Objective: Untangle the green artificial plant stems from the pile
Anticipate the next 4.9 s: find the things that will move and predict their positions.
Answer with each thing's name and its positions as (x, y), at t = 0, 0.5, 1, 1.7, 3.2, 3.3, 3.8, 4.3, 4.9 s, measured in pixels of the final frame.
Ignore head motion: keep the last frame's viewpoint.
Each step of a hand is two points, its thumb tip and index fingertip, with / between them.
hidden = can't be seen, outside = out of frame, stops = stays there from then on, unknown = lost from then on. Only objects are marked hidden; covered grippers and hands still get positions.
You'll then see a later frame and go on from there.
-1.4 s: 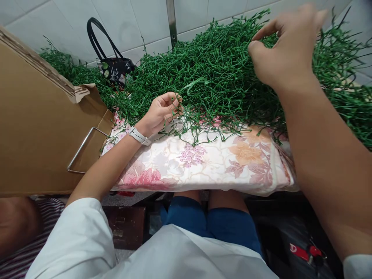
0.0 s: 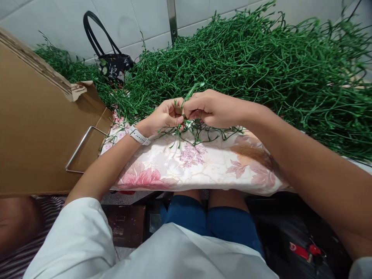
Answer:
green artificial plant sprig: (181, 112) (181, 103) (186, 86) (186, 97) (183, 89) (184, 89) (190, 83) (189, 94) (182, 118)
thin green stem: (183, 116) (191, 93) hidden hidden hidden hidden hidden hidden hidden
left hand: (190, 127)/(180, 116) (187, 110)/(178, 104) (185, 108)/(176, 98) (189, 114)/(178, 106) (179, 100)/(175, 96) (181, 100)/(175, 98) (188, 99)/(177, 100) (192, 112)/(181, 110) (189, 128)/(184, 123)
right hand: (200, 116)/(196, 120) (196, 98)/(201, 100) unknown

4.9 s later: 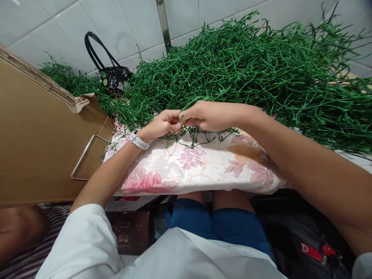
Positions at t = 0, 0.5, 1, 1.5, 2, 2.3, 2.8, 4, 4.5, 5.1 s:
green artificial plant sprig: (179, 122) (178, 119) (169, 80) (176, 66) outside hidden (329, 23) hidden hidden hidden
left hand: (186, 131)/(182, 126) (188, 125)/(179, 119) (167, 90)/(160, 94) (170, 95)/(166, 93) (177, 105)/(172, 102) (177, 105)/(175, 101) (176, 110)/(177, 109) (147, 101)/(146, 93) (144, 93)/(146, 93) (114, 113)/(116, 108)
right hand: (197, 124)/(197, 124) (187, 134)/(198, 131) (207, 50)/(210, 58) (195, 71)/(202, 77) outside unknown

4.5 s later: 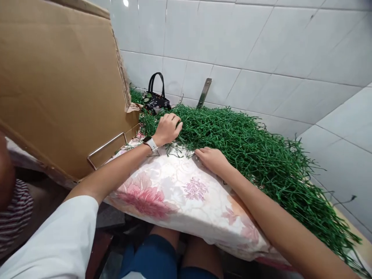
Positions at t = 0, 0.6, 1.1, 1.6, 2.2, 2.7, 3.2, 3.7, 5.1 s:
tangled bunch of green stems: hidden hidden hidden hidden hidden hidden hidden (175, 127) (205, 154)
small green plant sprig: hidden (152, 116) (164, 98) (151, 61) hidden hidden hidden hidden hidden
small clump of green stems: hidden hidden hidden hidden (198, 158) (193, 156) (217, 147) (265, 123) hidden
left hand: (181, 122)/(179, 122) (148, 122)/(150, 119) (165, 97)/(164, 95) (153, 74)/(147, 82) (199, 131)/(204, 123) (201, 127)/(187, 131) (204, 138)/(199, 121) (179, 131)/(185, 117) (209, 153)/(212, 146)
right hand: (201, 156)/(199, 157) (203, 159)/(201, 154) (215, 144)/(214, 149) (219, 141)/(219, 145) (196, 157)/(196, 153) (194, 155)/(194, 150) (212, 134)/(209, 143) (255, 118)/(252, 126) (203, 155)/(204, 155)

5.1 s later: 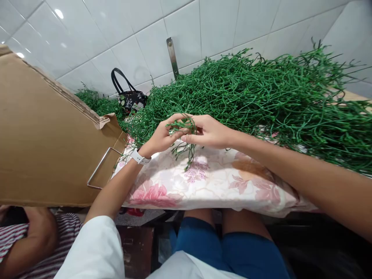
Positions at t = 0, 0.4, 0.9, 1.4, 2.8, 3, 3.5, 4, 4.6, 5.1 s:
tangled bunch of green stems: (184, 136) (190, 143) (191, 141) (179, 133) (179, 139) (178, 144) (171, 146) (174, 140) (179, 142) (180, 153)
thin green stem: hidden hidden (196, 116) (200, 114) (201, 126) (200, 131) (200, 128) hidden hidden hidden
left hand: (187, 133)/(189, 123) (184, 130)/(190, 111) (195, 141)/(188, 113) (175, 129)/(182, 131) (191, 134)/(185, 140) (191, 142)/(182, 149) (186, 141)/(178, 149) (188, 129)/(183, 132) (192, 135)/(184, 139) (190, 156)/(176, 156)
right hand: (181, 138)/(186, 137) (184, 116)/(188, 126) (186, 113)/(192, 115) (194, 109)/(198, 111) (183, 126)/(193, 128) (185, 134)/(191, 138) (185, 123)/(194, 130) (226, 78)/(238, 56) (180, 134)/(194, 136) (192, 152)/(211, 151)

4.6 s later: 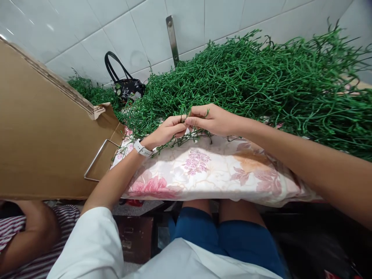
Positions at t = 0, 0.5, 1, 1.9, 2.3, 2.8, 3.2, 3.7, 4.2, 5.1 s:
tangled bunch of green stems: (180, 133) (182, 144) (181, 136) (180, 138) (174, 139) (164, 131) (167, 128) (170, 136) (176, 144) (166, 131)
thin green stem: hidden hidden hidden (188, 122) (187, 121) (199, 89) hidden hidden hidden hidden
left hand: (194, 125)/(185, 130) (192, 147)/(177, 147) (187, 120)/(186, 127) (186, 117)/(177, 132) (182, 115)/(174, 134) (159, 86)/(163, 115) (176, 97)/(179, 111) (188, 113)/(184, 124) (194, 140)/(171, 139) (180, 100)/(176, 118)
right hand: (181, 124)/(196, 127) (195, 142)/(214, 142) (229, 49)/(218, 70) (183, 121)/(198, 127) (187, 123)/(205, 124) (199, 83)/(216, 96) (223, 66)/(220, 61) (184, 117)/(185, 110) (186, 137)/(196, 140) (230, 62)/(236, 58)

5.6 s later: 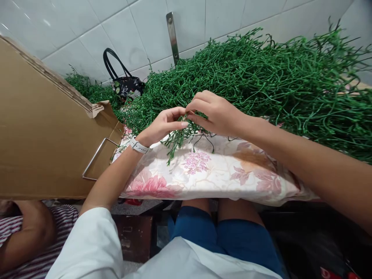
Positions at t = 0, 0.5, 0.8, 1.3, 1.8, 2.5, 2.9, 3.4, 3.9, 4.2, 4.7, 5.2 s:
tangled bunch of green stems: (177, 137) (180, 122) (178, 118) (176, 112) (184, 124) (183, 128) (180, 133) (177, 136) (172, 129) (176, 131) (180, 131) (182, 130)
thin green stem: hidden hidden hidden hidden hidden hidden (196, 125) (195, 121) (205, 122) (199, 121) hidden hidden
left hand: (191, 125)/(191, 117) (186, 110)/(183, 108) (175, 103)/(173, 105) (158, 98)/(157, 97) (182, 115)/(171, 85) (190, 117)/(184, 120) (191, 125)/(183, 130) (181, 128)/(170, 124) (171, 109)/(173, 117) (183, 111)/(175, 119) (187, 113)/(180, 117) (185, 110)/(180, 114)
right hand: (189, 116)/(186, 115) (197, 98)/(199, 104) (199, 102)/(203, 105) (205, 100)/(214, 99) (196, 112)/(204, 111) (183, 116)/(190, 115) (186, 123)/(195, 126) (191, 116)/(195, 127) (198, 114)/(201, 121) (193, 109)/(196, 118) (224, 66)/(228, 59) (185, 122)/(193, 121)

